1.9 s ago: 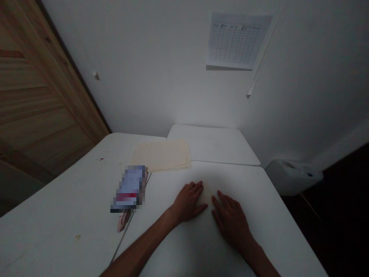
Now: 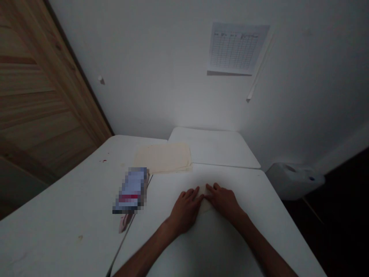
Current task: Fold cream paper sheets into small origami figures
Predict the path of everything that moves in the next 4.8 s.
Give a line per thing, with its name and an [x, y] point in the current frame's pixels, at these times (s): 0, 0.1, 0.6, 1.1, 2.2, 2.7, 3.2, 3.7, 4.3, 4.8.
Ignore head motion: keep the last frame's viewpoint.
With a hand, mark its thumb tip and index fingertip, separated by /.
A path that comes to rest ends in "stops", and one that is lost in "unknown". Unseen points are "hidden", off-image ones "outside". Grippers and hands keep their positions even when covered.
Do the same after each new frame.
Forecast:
folded cream paper: [204, 201] [204, 199] [200, 199] [200, 199] [200, 200] [200, 198] [198, 196] [197, 197] stops
left hand: [198, 206]/[205, 196] [199, 206]/[203, 196] [198, 210]/[196, 198] [201, 217]/[195, 199] [201, 215]/[198, 205] [194, 206]/[195, 207] [190, 201]/[190, 202] [188, 198]/[188, 198] [188, 196]/[187, 199] [189, 194]/[185, 198]
right hand: [206, 195]/[207, 186] [207, 195]/[206, 186] [207, 195]/[206, 185] [207, 195]/[206, 185] [212, 205]/[205, 201] [211, 205]/[205, 200] [210, 201]/[206, 200] [212, 200]/[206, 200] [212, 198]/[209, 195] [210, 196]/[208, 191]

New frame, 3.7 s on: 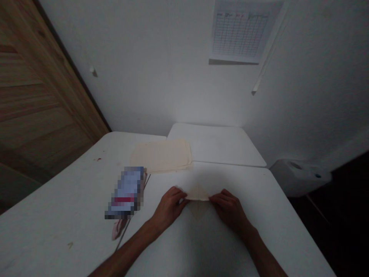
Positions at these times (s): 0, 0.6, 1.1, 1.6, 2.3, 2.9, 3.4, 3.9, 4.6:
left hand: [189, 200]/[189, 199] [188, 197]/[187, 200] [190, 194]/[185, 199] [190, 194]/[185, 197] [189, 193]/[185, 197] [182, 200]/[184, 194] [183, 209]/[189, 200] [185, 205]/[182, 197] [190, 198]/[190, 194]
right hand: [214, 202]/[208, 201] [214, 199]/[212, 196] [212, 196]/[210, 191] [211, 198]/[205, 196] [201, 209]/[194, 203] [201, 208]/[194, 202] [202, 209]/[194, 203] [202, 208]/[194, 202] [206, 201]/[202, 193]

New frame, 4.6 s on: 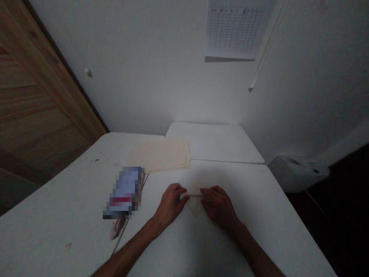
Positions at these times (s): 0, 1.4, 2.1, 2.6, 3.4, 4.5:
left hand: [188, 196]/[189, 192] [185, 192]/[185, 196] [187, 199]/[196, 199] [183, 201]/[197, 197] stops
right hand: [205, 199]/[201, 191] [211, 194]/[210, 188] [211, 194]/[210, 188] [209, 196]/[206, 195] [209, 204]/[202, 198] [199, 193]/[196, 185]

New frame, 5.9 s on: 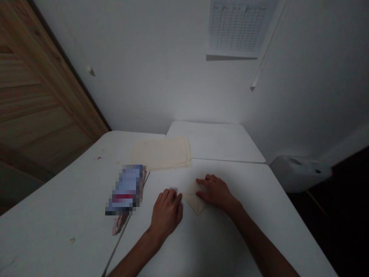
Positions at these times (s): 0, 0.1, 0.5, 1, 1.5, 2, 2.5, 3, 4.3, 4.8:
folded cream paper: [194, 198] [194, 198] [196, 198] [197, 200] [199, 196] [201, 197] [199, 197] [198, 198] [200, 193] [198, 190]
left hand: [178, 203]/[182, 198] [178, 203]/[181, 198] [184, 208]/[194, 195] [189, 205]/[198, 192] [192, 201]/[199, 189] [192, 197]/[198, 189] [192, 193]/[193, 188] [188, 194]/[188, 191] [190, 190]/[190, 191] [181, 194]/[189, 193]
right hand: [197, 193]/[197, 180] [197, 193]/[197, 180] [198, 193]/[197, 180] [198, 192]/[197, 180] [205, 195]/[202, 185] [215, 201]/[212, 195] [208, 189]/[210, 193] [211, 191]/[209, 189] [214, 189]/[213, 190] [213, 194]/[206, 195]

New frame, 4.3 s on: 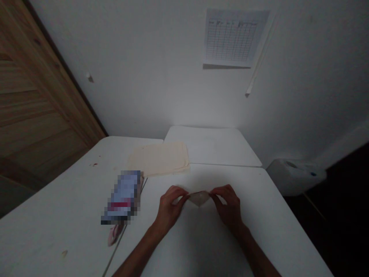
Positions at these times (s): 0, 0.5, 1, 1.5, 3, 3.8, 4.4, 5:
left hand: [188, 196]/[189, 197] [179, 200]/[188, 199] [189, 203]/[189, 206] [187, 197]/[190, 195] [187, 207]/[195, 199] [199, 218]/[201, 206] [200, 217]/[203, 210] [201, 218]/[203, 210]
right hand: [212, 195]/[211, 195] [211, 199]/[204, 201] [204, 201]/[202, 199] [208, 195]/[206, 197] [212, 197]/[207, 198] [214, 199]/[207, 198] [214, 201]/[206, 197] [212, 209]/[203, 199]

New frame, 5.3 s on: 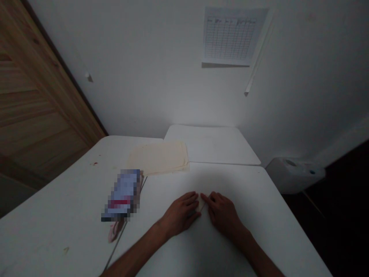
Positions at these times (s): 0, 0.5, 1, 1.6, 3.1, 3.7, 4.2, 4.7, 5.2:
left hand: [200, 214]/[202, 208] [200, 214]/[202, 208] [199, 214]/[201, 208] [193, 213]/[199, 211] [192, 212]/[198, 207] [189, 216]/[194, 205] [190, 215]/[188, 202] [190, 219]/[196, 202] [193, 222]/[195, 201]
right hand: [211, 207]/[202, 196] [213, 206]/[205, 195] [213, 204]/[210, 194] [210, 199]/[209, 197] [198, 210]/[195, 197] [198, 211]/[195, 197] [198, 211]/[196, 197] [198, 210]/[196, 197] [210, 206]/[208, 196]

